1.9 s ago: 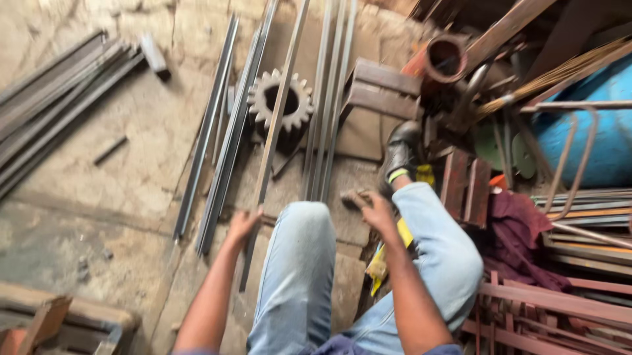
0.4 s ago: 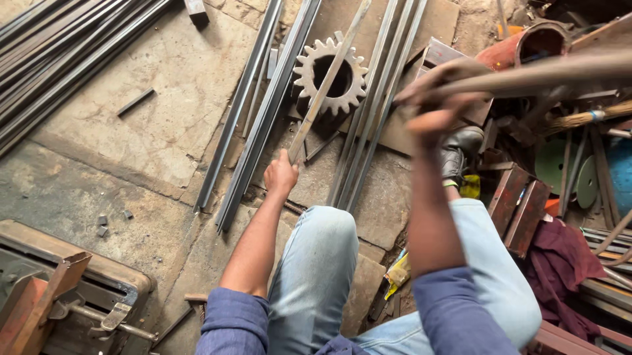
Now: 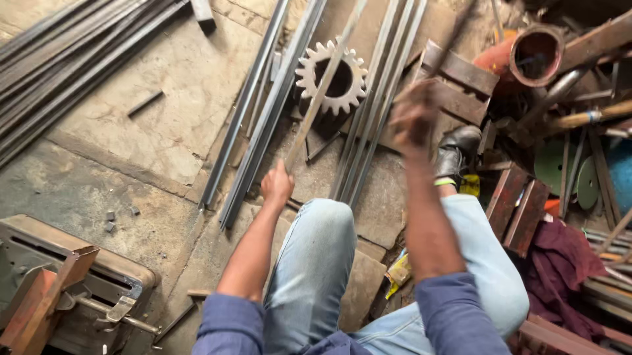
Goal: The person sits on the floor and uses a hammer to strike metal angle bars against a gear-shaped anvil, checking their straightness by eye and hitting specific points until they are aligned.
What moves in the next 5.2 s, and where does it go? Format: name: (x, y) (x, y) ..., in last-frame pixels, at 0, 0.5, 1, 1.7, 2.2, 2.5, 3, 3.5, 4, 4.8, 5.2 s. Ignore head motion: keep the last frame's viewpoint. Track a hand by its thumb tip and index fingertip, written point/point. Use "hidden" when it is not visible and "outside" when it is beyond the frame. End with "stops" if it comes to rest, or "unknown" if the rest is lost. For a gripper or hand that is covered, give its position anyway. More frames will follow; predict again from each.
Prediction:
long steel angle bar: (324, 87) (323, 92) (325, 50) (321, 99) (312, 178) (398, 233) (440, 251) (354, 172) (306, 120) (306, 118) (301, 119)
hammer: (449, 44) (394, 58) (380, 169) (389, 216) (387, 199) (382, 211) (375, 229) (368, 246) (417, 157) (383, 48) (379, 56)
left hand: (291, 176)/(281, 166) (285, 200)/(273, 191) (302, 169)/(295, 159) (279, 231)/(273, 232) (282, 294)/(314, 274) outside/(441, 263) (443, 340)/(505, 342) (323, 226)/(387, 231) (276, 231)/(264, 227) (268, 241)/(256, 236) (260, 249)/(249, 244)
right hand: (420, 83)/(420, 76) (359, 118)/(368, 110) (363, 207)/(365, 215) (374, 219)/(374, 218) (384, 197)/(392, 197) (412, 191)/(413, 188) (417, 204)/(412, 201) (370, 218)/(366, 224) (403, 187)/(392, 197) (379, 76)/(369, 85) (369, 80)/(368, 86)

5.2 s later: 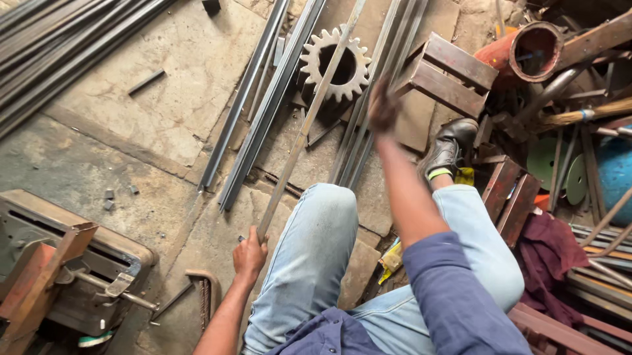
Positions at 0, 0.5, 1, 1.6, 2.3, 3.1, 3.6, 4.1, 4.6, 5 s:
long steel angle bar: (312, 113) (299, 131) (431, 155) (424, 141) (338, 80) (343, 74) (307, 155) (296, 137) (102, 248) (150, 118)
hammer: (393, 54) (376, 169) (382, 221) (386, 208) (571, 142) (485, 53) (384, 85) (396, 187) (395, 215) (388, 214)
left hand: (266, 238)/(255, 234) (279, 226)/(261, 213) (431, 197)/(439, 144) (409, 143)/(424, 126) (317, 137)/(299, 141) (314, 144)/(303, 158) (266, 252)/(257, 268) (273, 247)/(265, 257) (3, 200)/(46, 191) (77, 156)/(63, 107)
right hand: (382, 77)/(380, 83) (353, 204)/(355, 207) (369, 222)/(366, 226) (365, 221)/(364, 226) (518, 182)/(477, 160) (441, 84)/(425, 93) (382, 129)/(388, 134) (380, 207)/(377, 220) (373, 213)/(376, 225) (365, 214)/(368, 225)

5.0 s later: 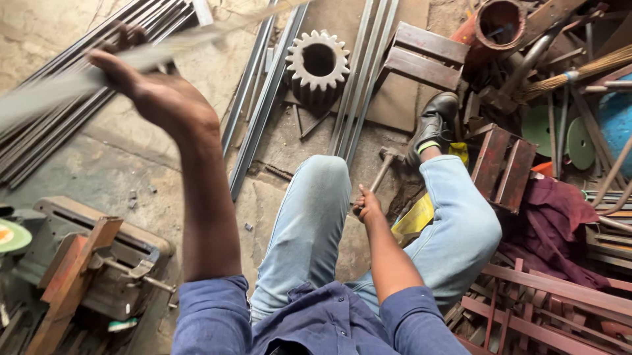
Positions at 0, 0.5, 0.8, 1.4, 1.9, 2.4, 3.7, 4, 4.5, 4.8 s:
long steel angle bar: (158, 54) (223, 144) (274, 156) (302, 98) (386, 54) (388, 54) (329, 68) (326, 81) (301, 98) (343, 80)
hammer: (379, 177) (379, 175) (377, 177) (372, 171) (365, 203) (364, 204) (404, 36) (375, 87) (378, 152) (371, 158)
left hand: (106, 71)/(96, 47) (233, 138)/(221, 114) (229, 235)/(235, 206) (281, 159)/(298, 167) (383, 96)/(425, 65) (380, 87)/(425, 103) (302, 152)/(294, 146) (304, 156)/(304, 156) (262, 188)/(272, 206) (327, 169)/(354, 151)
right hand: (358, 180)/(361, 189) (357, 177)/(363, 189) (357, 178)/(363, 190) (354, 178)/(360, 189) (366, 179)/(364, 187) (363, 175)/(358, 183) (385, 66)/(393, 76) (366, 123)/(366, 141) (366, 170)/(366, 186) (359, 176)/(363, 190)

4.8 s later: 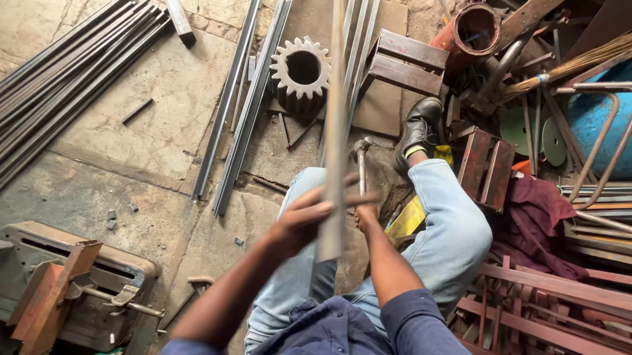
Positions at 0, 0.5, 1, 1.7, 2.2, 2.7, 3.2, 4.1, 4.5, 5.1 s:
long steel angle bar: (336, 113) (391, 87) (287, 118) (288, 117) (290, 144) (289, 145) (375, 116) (329, 128) (313, 104) (294, 143)
hammer: (362, 174) (363, 176) (364, 178) (499, 49) (361, 68) (374, 151) (375, 165) (377, 188) (372, 160) (380, 27)
left hand: (324, 207)/(349, 183) (399, 142)/(430, 107) (275, 176)/(276, 174) (253, 208)/(240, 201) (241, 244)/(233, 231) (276, 204)/(271, 211) (373, 183)/(406, 130) (316, 103)/(336, 119) (282, 200)/(272, 188) (260, 278)/(253, 268)
right hand: (352, 193)/(356, 206) (352, 198)/(354, 206) (354, 206)/(353, 209) (443, 84)/(433, 84) (362, 104)/(370, 89) (361, 183)/(366, 192) (363, 205)/(363, 212) (368, 206)/(365, 211) (371, 189)/(364, 198) (374, 55)/(364, 56)

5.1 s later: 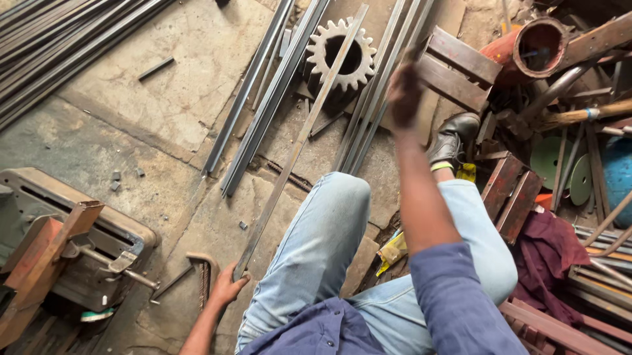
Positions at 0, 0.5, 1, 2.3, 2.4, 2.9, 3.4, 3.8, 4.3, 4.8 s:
long steel angle bar: (302, 138) (304, 126) (310, 123) (406, 151) (412, 149) (425, 152) (406, 149) (305, 117) (322, 72) (333, 67)
hammer: (420, 35) (354, 162) (386, 176) hidden hidden hidden hidden (374, 197) (402, 142) (381, 49)
left hand: (251, 275)/(244, 263) (271, 237)/(257, 220) (273, 229)/(266, 218) (405, 215)/(432, 188) (406, 208)/(436, 182) (420, 196)/(444, 189) (394, 198)/(436, 161) (270, 209)/(271, 195) (283, 154)/(270, 137) (290, 139)/(277, 138)
right hand: (408, 65)/(395, 63) (358, 200)/(359, 205) (368, 194)/(356, 192) (418, 172)/(437, 177) (425, 175)/(444, 179) (450, 186)/(452, 169) (413, 167)/(398, 147) (367, 206)/(377, 197) (397, 178)/(383, 179) (387, 82)/(386, 72)

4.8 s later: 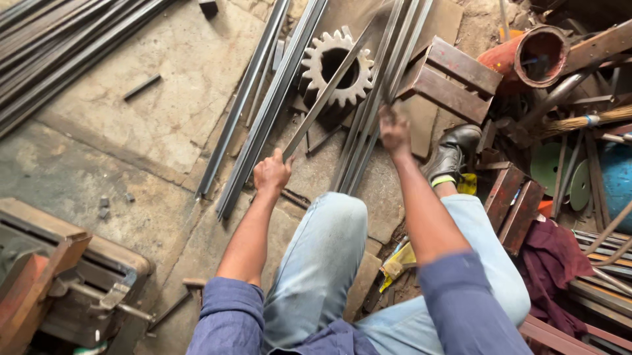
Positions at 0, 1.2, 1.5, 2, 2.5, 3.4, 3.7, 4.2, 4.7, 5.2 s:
long steel angle bar: (334, 83) (295, 152) (301, 161) (299, 158) (453, 229) (436, 205) (314, 154) (314, 117) (303, 141) (295, 151)
hammer: (386, 69) (414, 35) (373, 111) (371, 207) hidden hidden (411, 161) (460, 72) (441, 35) (373, 133)
left hand: (291, 157)/(278, 156) (235, 309)/(221, 310) (240, 314)/(225, 312) (278, 240)/(266, 232) (457, 314)/(478, 232) (419, 250)/(445, 241) (299, 255)/(287, 254) (283, 220)/(282, 215) (260, 271)/(263, 264) (254, 300)/(256, 294)
right hand: (393, 103)/(392, 92) (379, 81)/(388, 72) (351, 150)/(356, 162) (357, 231)/(359, 240) (366, 235)/(362, 244) (375, 229)/(368, 224) (404, 200)/(385, 210) (415, 99)/(408, 86) (433, 58)/(405, 76) (364, 172)/(369, 185)

